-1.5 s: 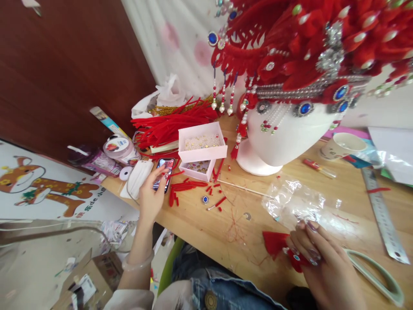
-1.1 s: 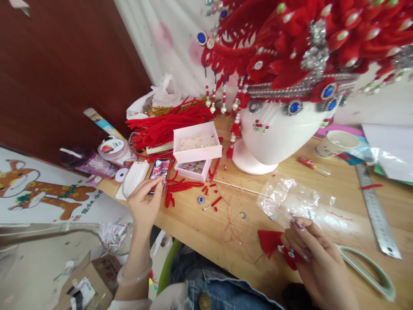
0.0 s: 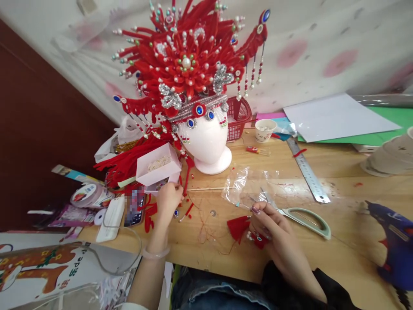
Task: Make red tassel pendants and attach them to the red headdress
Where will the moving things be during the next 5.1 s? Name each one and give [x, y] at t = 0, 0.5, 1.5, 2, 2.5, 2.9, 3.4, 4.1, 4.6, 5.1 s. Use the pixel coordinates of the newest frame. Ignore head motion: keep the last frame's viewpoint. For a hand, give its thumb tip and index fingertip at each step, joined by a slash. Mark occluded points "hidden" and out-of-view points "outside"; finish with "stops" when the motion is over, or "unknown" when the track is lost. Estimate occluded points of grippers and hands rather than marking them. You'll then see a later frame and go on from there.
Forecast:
red beaded tassel pendant: [248, 233] [250, 234] [245, 232] [216, 238] [200, 236] [210, 236] [226, 230] [221, 226] [212, 224] [222, 221]
short red pipe cleaner piece: [299, 153] [299, 153] [299, 153] [283, 161] [259, 172] [227, 196] [236, 200] [229, 197] [219, 195] [235, 220]
pale green scissors: [298, 217] [298, 217] [298, 217] [298, 217] [298, 217] [298, 217] [298, 217] [281, 219] [295, 217] [282, 213]
left hand: [181, 188]/[183, 192] [184, 190]/[180, 193] [238, 214]/[243, 215] [207, 206]/[223, 214] [190, 198]/[212, 206] [204, 216]/[214, 212] [222, 213]/[226, 206] [219, 203]/[219, 207] [208, 201]/[209, 207] [225, 222]/[228, 228]
right hand: [254, 206]/[253, 213] [254, 206]/[253, 213] [232, 199]/[232, 201] [288, 149]/[293, 146] [241, 172]/[249, 161] [214, 203]/[220, 197] [229, 206]/[234, 195] [297, 243]/[292, 224] [306, 236]/[312, 230] [232, 207]/[231, 214]

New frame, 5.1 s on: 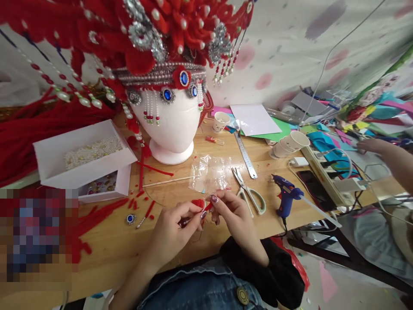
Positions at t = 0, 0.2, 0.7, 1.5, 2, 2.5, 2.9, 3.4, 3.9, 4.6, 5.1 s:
red beaded tassel pendant: [196, 211] [196, 210] [189, 220] [201, 209] [198, 207] [200, 215] [197, 215] [190, 220] [196, 214] [197, 217] [193, 218]
short red pipe cleaner piece: [208, 207] [195, 197] [170, 179] [166, 184] stops
short red pipe cleaner piece: [222, 190] [222, 190] [225, 191] [224, 204] [209, 207] [209, 206] [204, 208] [195, 195] [196, 203] [199, 200] [195, 203]
left hand: [201, 212]/[204, 216] [201, 218]/[204, 223] [174, 187]/[168, 172] [216, 203]/[217, 202] [208, 207]/[206, 213] [209, 203]/[202, 213] [203, 205]/[197, 214] [190, 195]/[183, 203] [198, 205]/[194, 221] [202, 207]/[197, 217] [191, 203]/[184, 219]
right hand: [212, 196]/[207, 202] [207, 203]/[202, 207] [233, 190]/[230, 190] [236, 204]/[232, 197] [213, 199]/[220, 218] [210, 202]/[213, 218] [207, 205]/[208, 214] [219, 189]/[215, 203] [202, 200]/[208, 214] [199, 203]/[196, 203] [202, 203]/[200, 210]

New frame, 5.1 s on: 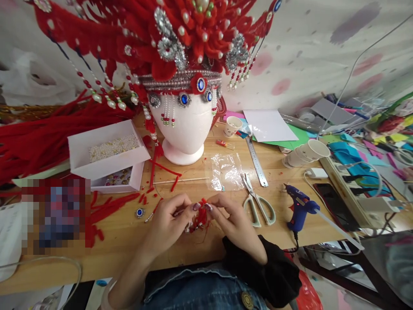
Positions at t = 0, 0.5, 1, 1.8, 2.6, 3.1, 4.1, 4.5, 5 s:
short red pipe cleaner piece: [202, 204] [196, 205] [196, 193] [196, 189] [195, 190] stops
blue hot glue gun: [300, 205] [300, 205] [312, 203] [236, 217] [241, 215] [236, 218] [242, 221] [242, 223] [244, 221]
left hand: [198, 204]/[190, 219] [193, 200]/[188, 215] [187, 195]/[189, 206] [184, 198]/[191, 202] [183, 197]/[191, 202] [184, 197]/[190, 204] [190, 193]/[192, 207] stops
right hand: [209, 206]/[207, 212] [250, 219]/[254, 233] [298, 197]/[297, 202] [224, 222]/[231, 229] [228, 216]/[231, 223] [223, 223]/[228, 227] [228, 226]/[232, 227] [225, 227]/[233, 231] [229, 225]/[236, 231]

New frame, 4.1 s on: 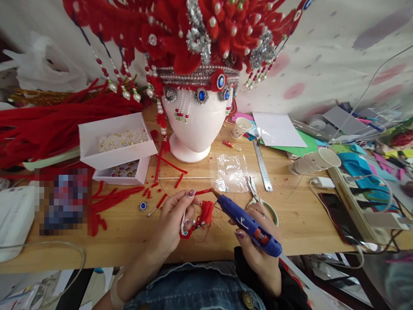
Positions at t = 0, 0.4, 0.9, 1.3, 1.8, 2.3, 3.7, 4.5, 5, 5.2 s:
red beaded tassel pendant: [199, 219] [199, 219] [198, 219] [200, 220] [206, 222] [217, 214] [194, 227] [206, 231] [205, 235] [201, 239]
short red pipe cleaner piece: [203, 192] [203, 190] [201, 191] [202, 191] [207, 181] [223, 175] [178, 196] [204, 186] [205, 184] [208, 173]
pale green scissors: [257, 201] [257, 201] [257, 201] [257, 201] [257, 201] [257, 201] [257, 201] [257, 201] [273, 241] [286, 276]
blue hot glue gun: [249, 225] [248, 226] [251, 224] [246, 223] [315, 209] [313, 215] stops
left hand: [198, 191]/[198, 205] [196, 190]/[197, 204] [196, 190]/[196, 205] [197, 191]/[196, 205] [206, 185]/[202, 194] [221, 180]/[218, 191] [178, 206]/[186, 206] [197, 196]/[201, 202] [199, 193]/[202, 197] [200, 184]/[203, 188]
right hand: [234, 228]/[236, 229] [230, 228]/[237, 234] [235, 227]/[240, 233] [233, 226]/[237, 229] [306, 203]/[301, 211] [212, 223]/[212, 201] [198, 217]/[202, 212] [241, 217]/[239, 217] unknown

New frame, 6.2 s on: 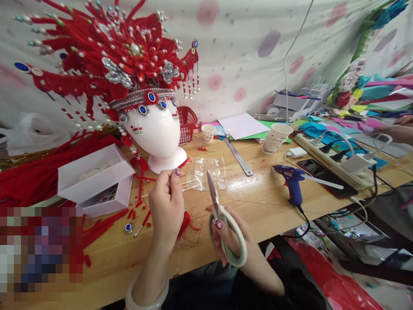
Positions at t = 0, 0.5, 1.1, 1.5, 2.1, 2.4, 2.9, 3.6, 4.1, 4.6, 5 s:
red beaded tassel pendant: [187, 223] [181, 221] [158, 239] [159, 238] [160, 238] [196, 227] [197, 226] [197, 225] [200, 224] [203, 224] [203, 223]
short red pipe cleaner piece: [183, 164] [180, 169] [187, 180] [184, 179] [190, 181] [183, 194] [183, 206] [184, 206] [187, 207] [191, 205] [193, 205]
pale green scissors: [221, 220] [253, 189] [265, 196] stops
left hand: [176, 173]/[182, 179] [175, 174]/[182, 183] [185, 181]/[188, 192] [181, 186]/[189, 191] [189, 189]/[192, 192] [177, 199]/[176, 211] [176, 206]/[173, 220] [176, 208]/[171, 222] [179, 207]/[175, 223] [179, 203]/[183, 221] [183, 202]/[188, 219]
right hand: [214, 220]/[207, 211] [254, 192]/[253, 194] [196, 214]/[191, 201] [188, 208]/[187, 208] [200, 208]/[196, 210] [218, 200]/[215, 199] [205, 202]/[196, 203] [205, 201]/[196, 204] [206, 202]/[198, 202] [208, 202]/[201, 200] [210, 203]/[205, 203]

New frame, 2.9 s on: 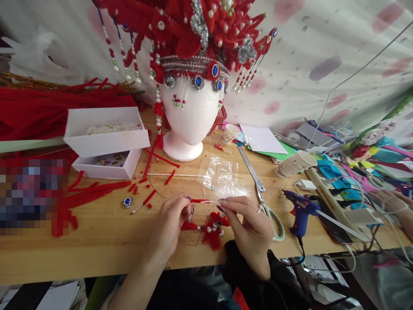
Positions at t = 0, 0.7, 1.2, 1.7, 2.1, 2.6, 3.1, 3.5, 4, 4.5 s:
short red pipe cleaner piece: [200, 201] [200, 202] [204, 203] [206, 202] [207, 202] [207, 204] [207, 204] [208, 207] [203, 210] [205, 215]
clear plastic bag: [221, 177] [221, 177] [221, 177] [221, 177] [221, 177] [221, 177] [221, 177] [221, 177] [221, 177] [208, 177]
left hand: [193, 198]/[185, 212] [192, 200]/[183, 214] [195, 201]/[185, 216] [194, 196]/[193, 215] [199, 196]/[197, 215] [199, 199]/[197, 217] [201, 202]/[198, 219] [201, 206]/[199, 222] [200, 214]/[197, 218] [201, 216]/[198, 221]
right hand: [224, 205]/[220, 204] [223, 204]/[215, 204] [223, 204]/[218, 203] [224, 205]/[221, 202] [226, 206]/[223, 206] [226, 207]/[222, 206] [225, 208]/[220, 206] [224, 207]/[219, 204] [255, 199]/[242, 196] [206, 174]/[204, 177]

